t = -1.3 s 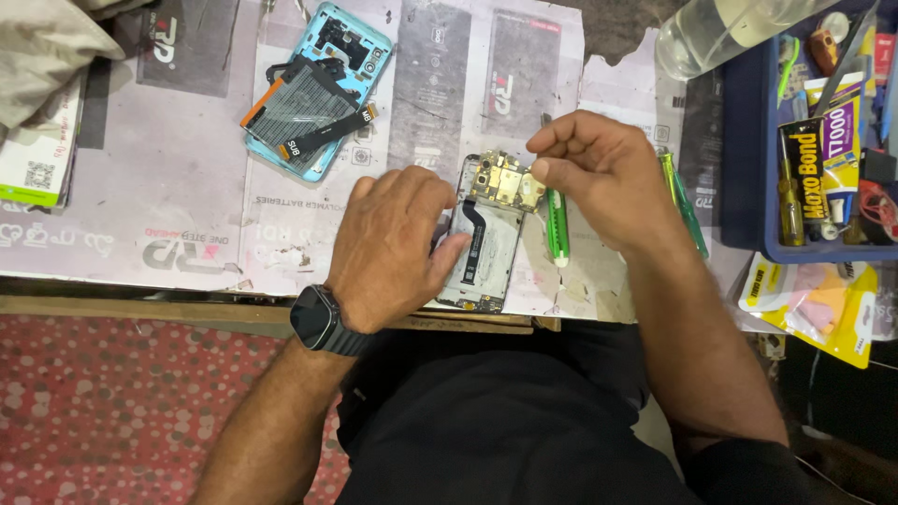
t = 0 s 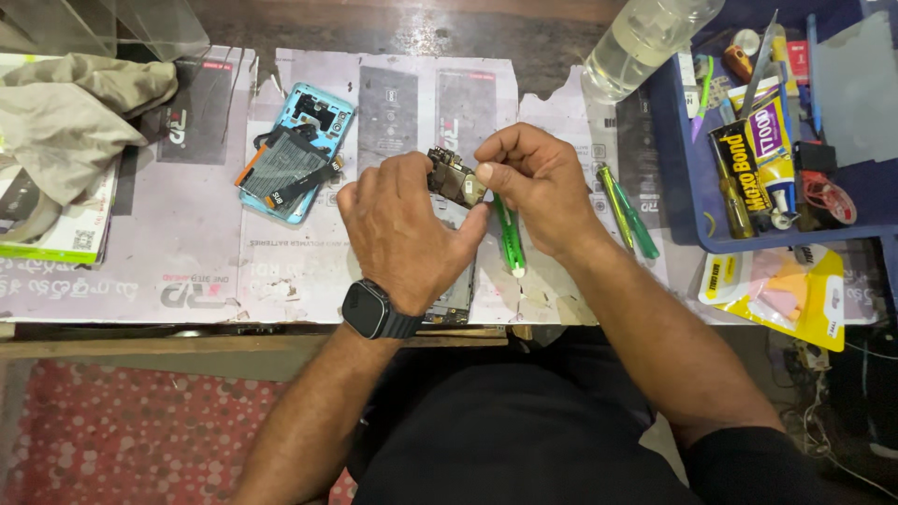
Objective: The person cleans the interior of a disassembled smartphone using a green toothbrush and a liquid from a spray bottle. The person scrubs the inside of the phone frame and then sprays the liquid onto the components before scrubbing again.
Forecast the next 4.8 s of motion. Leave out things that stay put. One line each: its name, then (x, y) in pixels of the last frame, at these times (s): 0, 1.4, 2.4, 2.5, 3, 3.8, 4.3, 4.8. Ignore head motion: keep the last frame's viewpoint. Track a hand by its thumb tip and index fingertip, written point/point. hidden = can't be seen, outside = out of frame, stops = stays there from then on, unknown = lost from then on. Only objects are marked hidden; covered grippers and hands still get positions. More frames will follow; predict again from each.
phone motherboard: (456, 178) (379, 178) (417, 149) (414, 147) (411, 151) (402, 150) (407, 153) (413, 154)
phone frame with black flex cable: (455, 267) (455, 267) (455, 267) (455, 267) (455, 267) (455, 267) (440, 259) (449, 236)
left hand: (483, 208)/(431, 167) (315, 170)/(399, 179) (448, 181)/(390, 143) (443, 171)/(389, 134) (439, 174)/(381, 141) (416, 153)/(374, 140) (397, 135)/(372, 146) (390, 137)/(374, 141)
right hand: (482, 173)/(481, 158) (481, 160)/(493, 151) (491, 152)/(505, 151) (490, 155)/(504, 154) (503, 150)/(517, 149) (500, 187)/(509, 159) (475, 209)/(478, 186) (484, 182)/(488, 182)

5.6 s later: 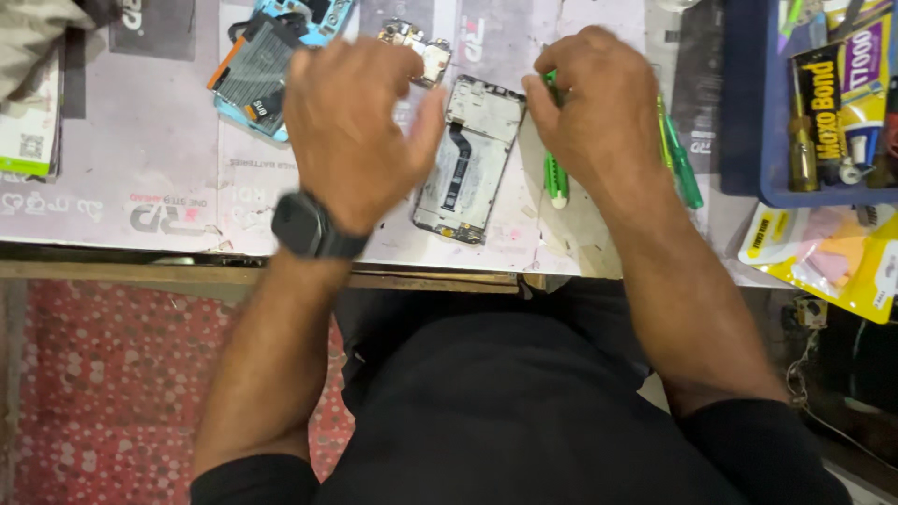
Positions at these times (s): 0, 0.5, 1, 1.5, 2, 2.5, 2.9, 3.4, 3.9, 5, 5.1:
green utility knife: (553, 157) (553, 157) (547, 189) (571, 193) (585, 200) (611, 196) (649, 175) (615, 174) (583, 171) (578, 159) (578, 159)
left hand: (430, 94)/(412, 79) (422, 187)/(408, 149) (434, 242)/(438, 216) (431, 244)/(438, 224) (439, 237)/(441, 224) (442, 231)/(444, 221) (428, 224)/(445, 213) (429, 224)/(449, 209) (433, 222)/(452, 209) stops
right hand: (535, 82)/(542, 68) (541, 90)/(559, 61) (553, 97)/(539, 72) (558, 158)/(563, 132) (580, 181)/(561, 162) (576, 181)/(557, 157) (586, 167)/(568, 150) (552, 163)/(566, 135) (566, 168)/(550, 131) (573, 159)/(559, 133) (570, 156)/(557, 133)

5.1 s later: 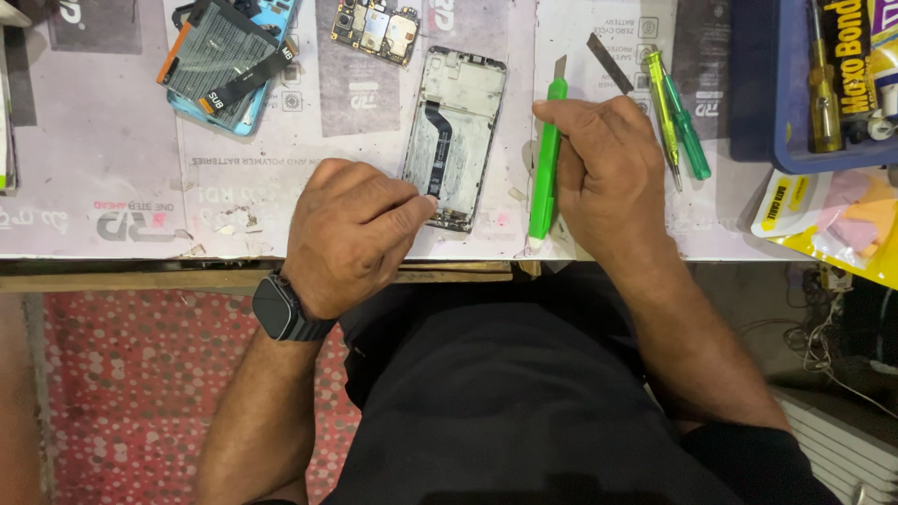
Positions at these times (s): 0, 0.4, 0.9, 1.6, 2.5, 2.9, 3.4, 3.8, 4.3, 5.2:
green utility knife: (547, 157) (543, 163) (605, 160) (603, 151) (599, 158) (598, 156) (573, 164) (605, 180) (519, 251) (493, 234)
left hand: (416, 217)/(430, 204) (411, 223)/(429, 208) (413, 227)/(430, 209) (416, 224)/(431, 210) (430, 244)/(441, 214) (443, 251)/(447, 227) (445, 250)/(444, 220) (438, 230)/(433, 207) (417, 253)/(427, 183) (416, 236)/(426, 158)
right hand: (564, 129)/(545, 105) (565, 138)/(553, 108) (566, 125)/(582, 105) (563, 120)/(581, 97) (575, 134)/(587, 102) (570, 142)/(579, 103) (552, 151)/(583, 101) (549, 157)/(576, 111) (471, 258)/(475, 212) (456, 234)/(454, 212)

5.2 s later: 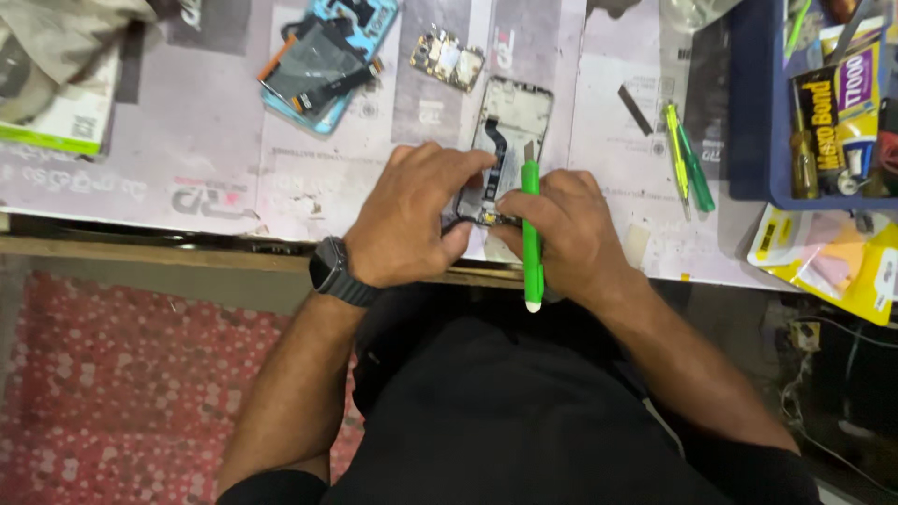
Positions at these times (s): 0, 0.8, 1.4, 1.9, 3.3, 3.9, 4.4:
green utility knife: (532, 231) (548, 225) (562, 214) (570, 211) (579, 209) (580, 213) (528, 256)
small charging-port circuit board: (494, 217) (510, 207) (522, 197) (526, 201) (532, 199) (532, 201) (488, 232)
left hand: (463, 230)/(489, 159) (460, 226)/(484, 169) (458, 230)/(482, 175) (456, 232)/(479, 178) (452, 232)/(476, 181) (457, 237)/(476, 186) (477, 239)/(487, 193)
right hand: (495, 234)/(505, 206) (515, 209)/(524, 194) (526, 203)/(542, 181) (534, 200)/(550, 176) (540, 197)/(559, 173) (537, 199)/(558, 177) (504, 234)/(506, 231)

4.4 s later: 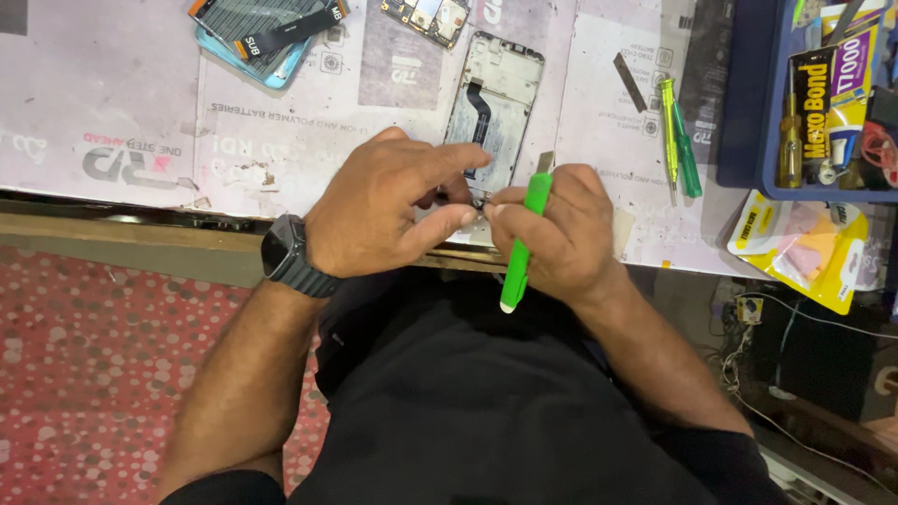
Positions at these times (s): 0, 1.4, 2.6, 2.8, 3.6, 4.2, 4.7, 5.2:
green utility knife: (525, 238) (617, 260) (637, 244) (627, 246) (606, 237) (580, 290) (556, 287) (548, 286)
small charging-port circuit board: (480, 208) (520, 183) (517, 187) (519, 187) (529, 191) (519, 197) stops
left hand: (469, 217)/(483, 165) (486, 203)/(497, 188) (478, 208)/(488, 191) (479, 207)/(491, 191) (487, 204)/(501, 198) (478, 210)/(494, 198) (476, 213)/(490, 197) (484, 212)/(492, 200)
right hand: (498, 210)/(502, 211) (575, 226)/(600, 209) (606, 237)/(615, 207) (587, 230)/(624, 207) (566, 233)/(597, 209) (557, 266)/(572, 263) (529, 269)/(553, 266) (523, 272)/(547, 267)

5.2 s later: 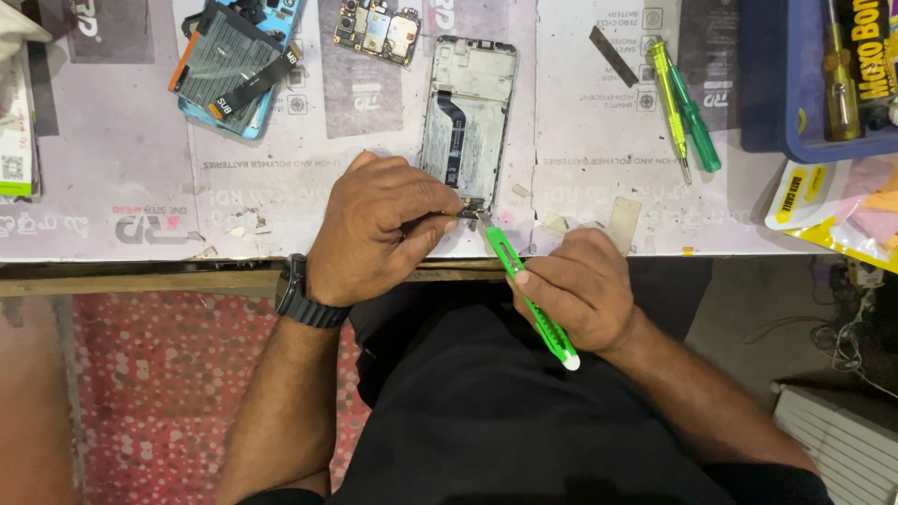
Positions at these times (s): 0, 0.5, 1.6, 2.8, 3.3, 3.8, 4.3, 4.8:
green utility knife: (530, 295) (527, 291) (530, 289) (634, 315) (626, 311) (625, 236) (689, 346) (689, 346)
small charging-port circuit board: (467, 208) (468, 204) (471, 203) (355, 122) (329, 106) stops
left hand: (450, 225)/(452, 213) (453, 222)/(451, 211) (455, 220)/(454, 213) (339, 126)/(332, 102) (293, 132)/(182, 92) (336, 144)/(264, 104) (455, 219)/(423, 127) (490, 218)/(395, 80)
right hand: (509, 280)/(520, 276) (501, 284)/(517, 274) (500, 271)/(524, 269) (589, 206)/(626, 204) (578, 204)/(616, 206) (639, 142)/(614, 115) (484, 48)/(505, 25) outside

